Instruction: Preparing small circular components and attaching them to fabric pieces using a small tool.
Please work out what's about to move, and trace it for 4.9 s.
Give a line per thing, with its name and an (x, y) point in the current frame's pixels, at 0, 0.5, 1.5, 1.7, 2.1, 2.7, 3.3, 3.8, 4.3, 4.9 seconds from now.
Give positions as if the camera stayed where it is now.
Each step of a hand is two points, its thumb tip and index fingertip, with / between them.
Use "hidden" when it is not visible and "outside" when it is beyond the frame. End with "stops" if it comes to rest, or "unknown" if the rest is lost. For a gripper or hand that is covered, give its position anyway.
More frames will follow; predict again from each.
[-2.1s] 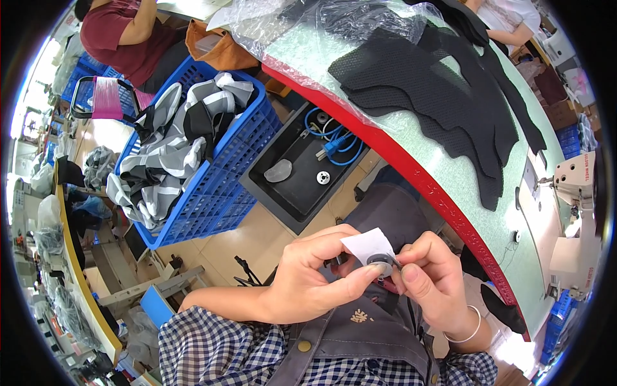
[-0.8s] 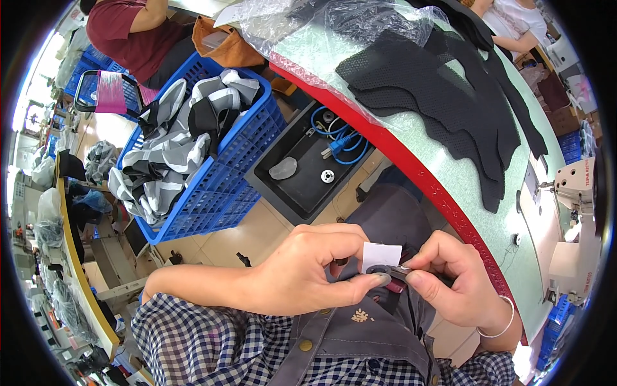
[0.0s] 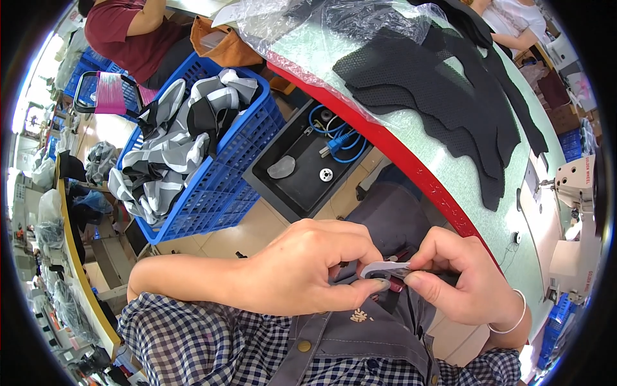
round metal bobbin: (377, 279) (377, 262) (402, 255) (407, 254) (389, 252) (387, 254) (398, 260) (397, 262) stops
white rectangular sheet: (386, 266) (381, 244) (412, 236) (420, 237) (407, 232) (405, 235) (418, 242) (419, 246) (413, 254) (414, 252)
black thread snips: (415, 274) (462, 277) (450, 251) (455, 258) (427, 276) (410, 269) (418, 272) (416, 267) stops
dark metal bobbin case: hidden (337, 244) (363, 259) hidden hidden hidden (356, 257) (353, 259) (349, 257) (349, 254)
left hand: (367, 295)/(375, 273) (365, 273)/(372, 254) (401, 273)/(402, 251) (401, 266)/(403, 245) (383, 262)/(384, 244) (383, 264)/(385, 247) (392, 270)/(395, 254) (389, 272)/(392, 255) (383, 277)/(384, 262) (387, 277)/(386, 262)
right hand: (410, 284)/(421, 274) (418, 303)/(429, 277) (402, 268)/(411, 251) (405, 268)/(418, 248) (441, 286)/(432, 255) (418, 268)/(404, 263) (427, 257)/(413, 246) (422, 261)/(419, 239) (415, 266)/(420, 244) (421, 265)/(416, 249)

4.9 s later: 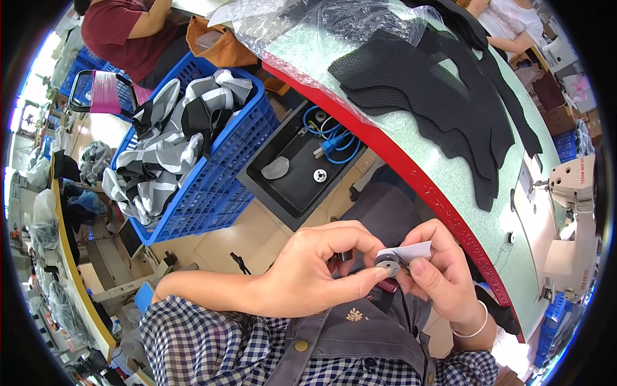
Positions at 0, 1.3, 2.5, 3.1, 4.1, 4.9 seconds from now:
round metal bobbin: (388, 264) (381, 272) (378, 281) (383, 281) (384, 283) (387, 289)
white rectangular sheet: (408, 252) (403, 261) (407, 266) (408, 264) (412, 266) (414, 270)
black thread snips: (409, 267) (409, 267) (439, 270) (441, 279) (441, 275) (438, 281)
left hand: (381, 276)/(380, 262) (375, 285)/(374, 270) (366, 294)/(372, 273) (372, 292)/(376, 272) (374, 293)/(380, 274) (370, 297)/(379, 278)
right hand: (415, 264)/(410, 248) (408, 273)/(413, 252) (413, 280)/(421, 244) (428, 295)/(446, 250) (423, 289)/(441, 251) (417, 295)/(436, 257)

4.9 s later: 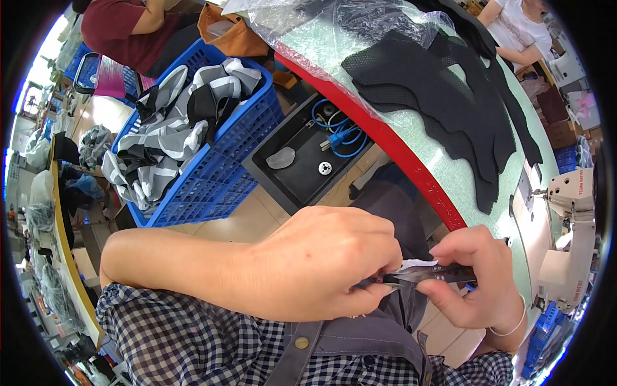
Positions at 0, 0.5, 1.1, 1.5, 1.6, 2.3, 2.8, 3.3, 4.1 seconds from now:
round metal bobbin: (390, 281) (390, 283) (389, 283) (386, 280) (383, 275) (349, 235) (330, 234) (308, 212) (340, 214)
white rectangular sheet: (417, 262) (417, 263) (415, 265) (408, 265) (405, 260) (366, 235) (363, 226) hidden hidden
black thread snips: (441, 275) (439, 276) (436, 273) (433, 271) (427, 267) (416, 239) (382, 212) stops
dark metal bobbin case: hidden hidden hidden hidden hidden (315, 218) (301, 224) (274, 210) (296, 224)
left hand: (373, 288)/(383, 269) (374, 289)/(387, 272) (375, 289)/(384, 269) (371, 284)/(377, 266) (370, 281)/(375, 262) (346, 248)/(342, 238) (326, 240)/(325, 235) (308, 222)/(308, 215) (329, 230)/(321, 223)
right hand: (419, 289)/(439, 251) (420, 291)/(437, 254) (422, 293)/(435, 250) (419, 287)/(430, 247) (415, 280)/(427, 247) (386, 255)/(394, 214) (368, 222)/(367, 222) (368, 161)/(365, 166) (347, 222)/(346, 208)

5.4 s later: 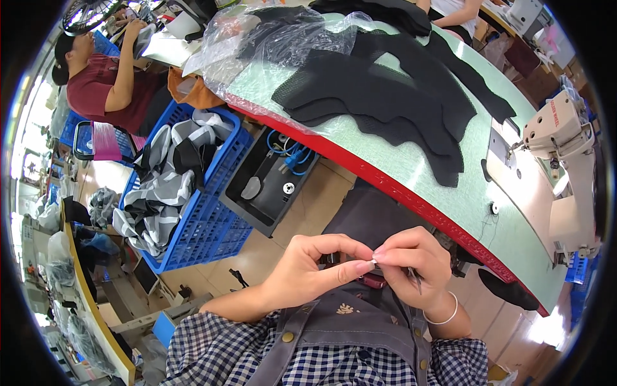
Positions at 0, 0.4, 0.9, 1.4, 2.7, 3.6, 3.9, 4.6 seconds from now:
black thread snips: (415, 279) (421, 298) (409, 310) (424, 244) (438, 272) (452, 266) (451, 262) (460, 258)
small white circular cutout: (374, 261) (377, 270) (376, 274) (378, 256) (394, 270) (397, 274) (395, 278) (399, 262)
dark metal bobbin case: (331, 259) (343, 274) hidden hidden hidden hidden hidden hidden
left hand: (364, 263)/(369, 252) (370, 286)/(381, 261) (368, 286)/(382, 267) (370, 261)/(376, 261) (369, 271)/(376, 263) (380, 280)/(390, 262) (378, 281)/(389, 264) (380, 265)/(391, 249)
right hand: (379, 259)/(380, 253) (381, 277)/(385, 268) (381, 282)/(385, 274) (387, 258)/(389, 250) (391, 271)/(392, 258) (405, 277)/(403, 261) (404, 281)/(402, 265) (408, 265)/(410, 251)

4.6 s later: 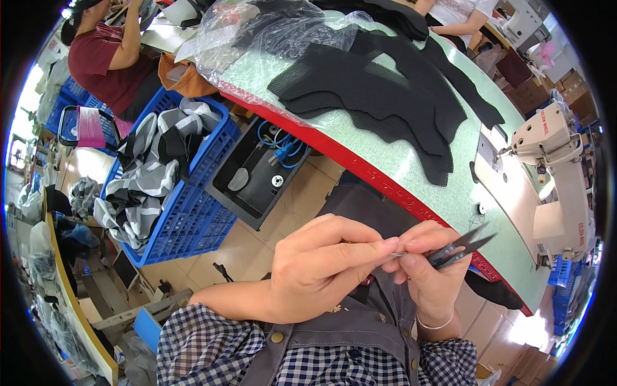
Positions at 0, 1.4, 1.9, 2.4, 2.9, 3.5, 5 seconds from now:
black thread snips: (457, 250) (437, 253) (410, 308) (435, 260) (406, 265) (409, 264) (409, 260)
small white circular cutout: (397, 255) (397, 251) (388, 261) (392, 253) (384, 250) stops
dark metal bobbin case: hidden (352, 258) (342, 253) (344, 259) (338, 252) stops
left hand: (377, 258)/(391, 241) (384, 254)/(385, 246) (376, 265)/(378, 259) (380, 262)/(383, 254) (372, 257)/(375, 252) (372, 257)/(377, 250) (374, 252)/(379, 247)
right hand: (405, 257)/(408, 243) (393, 255)/(402, 245) (394, 263)/(401, 259) (389, 264)/(397, 254) (398, 275)/(395, 263) (393, 268)/(393, 261) (390, 265)/(392, 257)

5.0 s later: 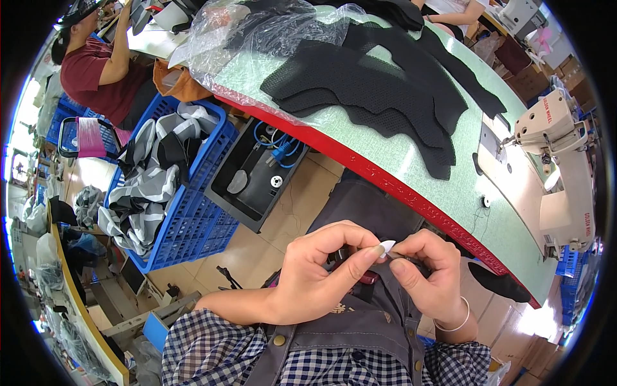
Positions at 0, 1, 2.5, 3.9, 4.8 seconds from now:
black thread snips: (411, 261) (416, 264) hidden (408, 276) (408, 275)
small white circular cutout: (387, 247) (390, 260) (390, 266) (390, 275) (388, 273)
left hand: (374, 254)/(379, 248) (374, 267)/(377, 260) (373, 273)/(376, 267) (376, 281)/(379, 276) (375, 279)/(377, 274)
right hand: (391, 266)/(393, 257) (405, 269)/(407, 265) unknown

